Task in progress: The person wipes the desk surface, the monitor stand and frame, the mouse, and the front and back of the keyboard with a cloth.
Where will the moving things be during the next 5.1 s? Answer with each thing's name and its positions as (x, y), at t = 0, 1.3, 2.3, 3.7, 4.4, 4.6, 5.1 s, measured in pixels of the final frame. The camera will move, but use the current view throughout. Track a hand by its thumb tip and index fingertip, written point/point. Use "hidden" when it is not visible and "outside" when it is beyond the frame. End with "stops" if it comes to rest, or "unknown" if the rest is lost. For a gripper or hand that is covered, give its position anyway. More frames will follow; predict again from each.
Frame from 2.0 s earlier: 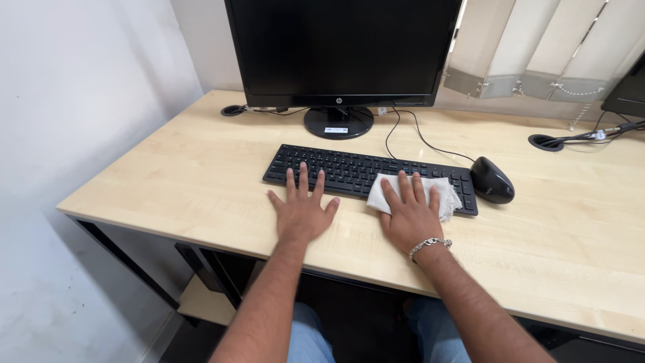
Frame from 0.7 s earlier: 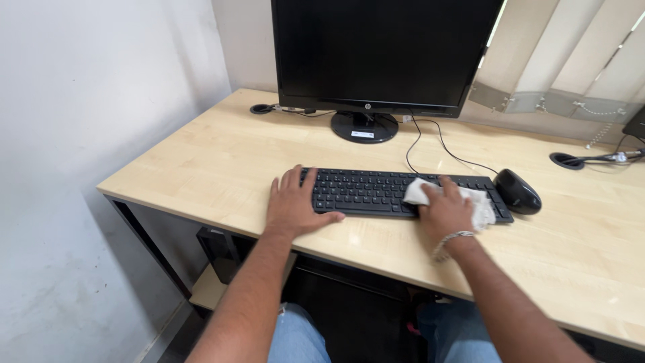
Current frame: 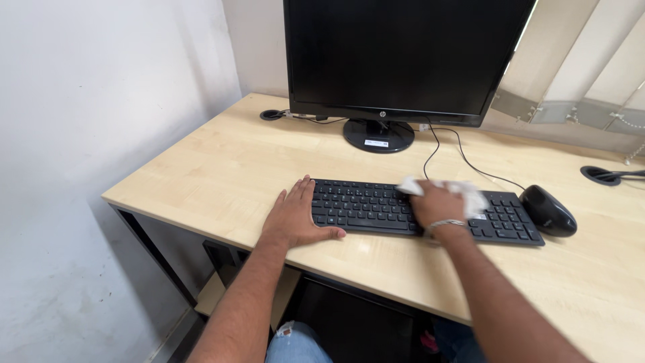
white cloth: (445, 197) (430, 190) (394, 191) (348, 189) (337, 199) (369, 201) (335, 207)
left hand: (346, 238)/(309, 179) (349, 244)/(307, 184) (349, 245)/(308, 185) (349, 246)/(314, 187) (335, 242)/(305, 185) (335, 250)/(297, 188) (324, 248)/(297, 186)
right hand: (416, 196)/(419, 182) (401, 196)/(409, 183) (362, 197)/(367, 194) (331, 206)/(324, 188) (318, 225)/(310, 201) (358, 228)/(350, 203) (313, 234)/(306, 209)

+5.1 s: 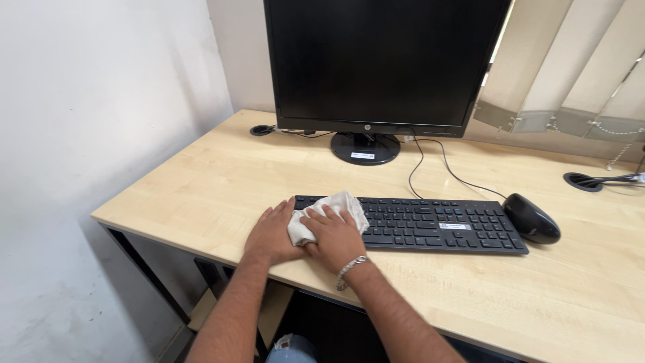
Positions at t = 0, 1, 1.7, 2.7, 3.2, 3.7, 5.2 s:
white cloth: (329, 216) (367, 222) (358, 222) (383, 215) (405, 217) (401, 209) (413, 217)
black keyboard: (406, 223) (409, 221) (403, 225) (394, 227) (390, 224) (397, 230) (397, 230)
left hand: (319, 257)/(291, 195) (334, 253)/(300, 197) (327, 258)/(293, 202) (317, 260)/(284, 205) (315, 258)/(282, 203) (339, 224)/(307, 190) (391, 216)/(394, 198)
right hand: (308, 243)/(301, 218) (363, 250)/(347, 236) (340, 252)/(332, 223) (373, 231)/(364, 210) (408, 238)/(387, 221) (401, 200)/(396, 198) (410, 180)/(408, 170)

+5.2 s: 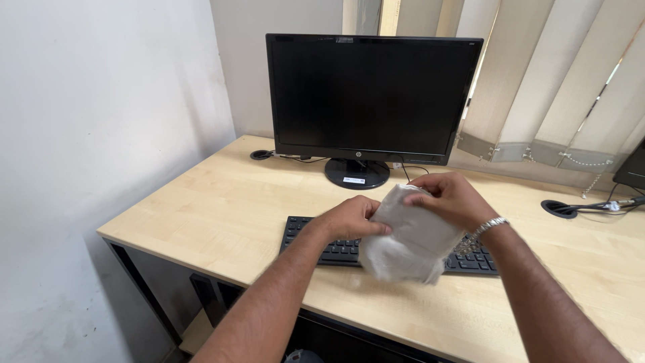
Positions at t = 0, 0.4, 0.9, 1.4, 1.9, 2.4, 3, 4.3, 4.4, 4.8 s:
white cloth: (409, 237) (400, 223) (391, 247) (386, 243) (395, 245) (398, 237) (411, 240) (425, 227) (457, 229) (367, 234)
black keyboard: (393, 246) (393, 246) (393, 246) (393, 246) (393, 246) (393, 246) (425, 248) stops
left hand: (388, 235)/(392, 218) (375, 198)/(385, 193) (348, 227)/(361, 226) (267, 226)/(267, 212) (269, 238)/(263, 221) (273, 235)/(266, 218) (361, 281)/(347, 216) (362, 276)/(330, 207) (362, 276)/(332, 208) (357, 273)/(331, 203)
right hand: (407, 201)/(405, 192) (420, 225)/(418, 208) (414, 227)/(402, 231) (374, 260)/(383, 240) (379, 268)/(390, 234) (383, 258)/(395, 230) (385, 255)/(401, 234) (411, 229)/(423, 234) (438, 226)/(450, 217) (345, 244)/(345, 225)

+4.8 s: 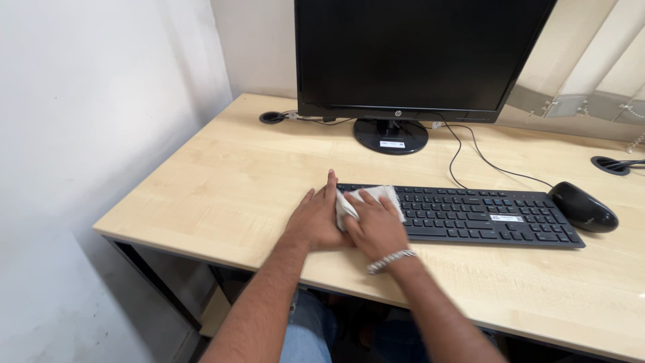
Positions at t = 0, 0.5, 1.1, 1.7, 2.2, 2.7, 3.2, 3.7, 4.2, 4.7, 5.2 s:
white cloth: (370, 204) (369, 214) (453, 215) (468, 201) (440, 200) (428, 194) (509, 207) (502, 214) (500, 225) (477, 226) (365, 207)
black keyboard: (453, 215) (451, 217) (458, 217) (426, 218) (421, 214) (410, 214) (403, 215) (404, 214) (405, 215) (413, 212) (419, 209)
left hand: (365, 247)/(328, 172) (355, 248)/(327, 174) (379, 252)/(357, 180) (389, 251)/(372, 181) (413, 253)/(384, 178) (430, 253)/(393, 187) (429, 250)/(395, 186) (428, 249)/(393, 185) (428, 250)/(396, 184) (367, 241)/(348, 182) (351, 240)/(320, 177)
right hand: (347, 216)/(344, 195) (352, 232)/(350, 210) (446, 224)/(443, 208) (467, 213)/(466, 199) (444, 219)/(435, 195) (414, 202)/(411, 186) (492, 210)/(494, 195) (485, 217)/(486, 198) (491, 237)/(492, 219) (470, 246)/(461, 219) (351, 232)/(343, 201)

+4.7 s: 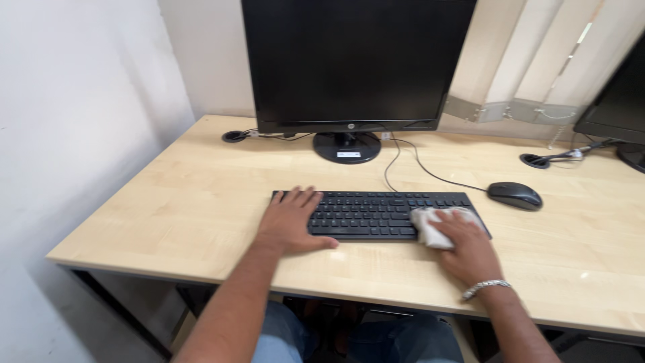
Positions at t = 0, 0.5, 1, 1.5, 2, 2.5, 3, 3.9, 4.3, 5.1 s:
white cloth: (441, 225) (336, 214) (447, 202) (317, 203) (302, 200) (333, 199) (411, 198) (323, 194) (307, 213) (384, 219)
black keyboard: (377, 216) (384, 213) (387, 214) (389, 219) (395, 219) (393, 219) (393, 215) (401, 218) (398, 219) (388, 214)
left hand: (339, 247)/(317, 192) (324, 248)/(291, 189) (324, 250)/(289, 187) (318, 252)/(275, 188) (313, 256)/(282, 200) (315, 252)/(281, 199) (315, 247)/(282, 196) (323, 250)/(281, 194) (311, 257)/(290, 194) (312, 210)/(283, 195)
right hand: (436, 244)/(426, 220) (324, 240)/(314, 211) (431, 206)/(433, 194) (316, 216)/(314, 203) (296, 217)/(287, 197) (327, 209)/(328, 199) (414, 202)/(413, 201) (311, 204)/(307, 188) (303, 240)/(289, 225) (382, 234)/(374, 213)

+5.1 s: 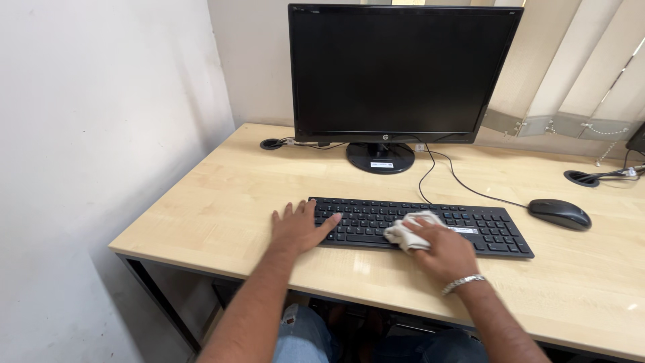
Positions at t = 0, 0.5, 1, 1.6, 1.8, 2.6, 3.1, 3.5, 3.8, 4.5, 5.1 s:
white cloth: (413, 231) (516, 225) (451, 207) (413, 175) (416, 203) (423, 189) (398, 192) (385, 187) (378, 186) (388, 186) (379, 186)
black keyboard: (417, 226) (417, 227) (418, 226) (443, 222) (444, 222) (441, 220) (449, 221) (451, 215) (451, 214) (455, 215) (458, 217)
left hand: (340, 218)/(311, 201) (355, 223)/(335, 199) (307, 174)/(294, 190) (321, 172)/(327, 182) (322, 172)/(329, 184) (322, 173)/(330, 184) (319, 176)/(334, 185) (320, 173)/(324, 176) stops
right hand: (410, 246)/(402, 224) (504, 229)/(508, 212) (436, 225)/(430, 198) (413, 143)/(402, 141) (396, 172)/(393, 164) (422, 184)/(418, 171) (340, 185)/(349, 180) (349, 182)/(350, 175) (369, 186)/(368, 181) (362, 186)/(362, 178) (354, 188)/(354, 175)

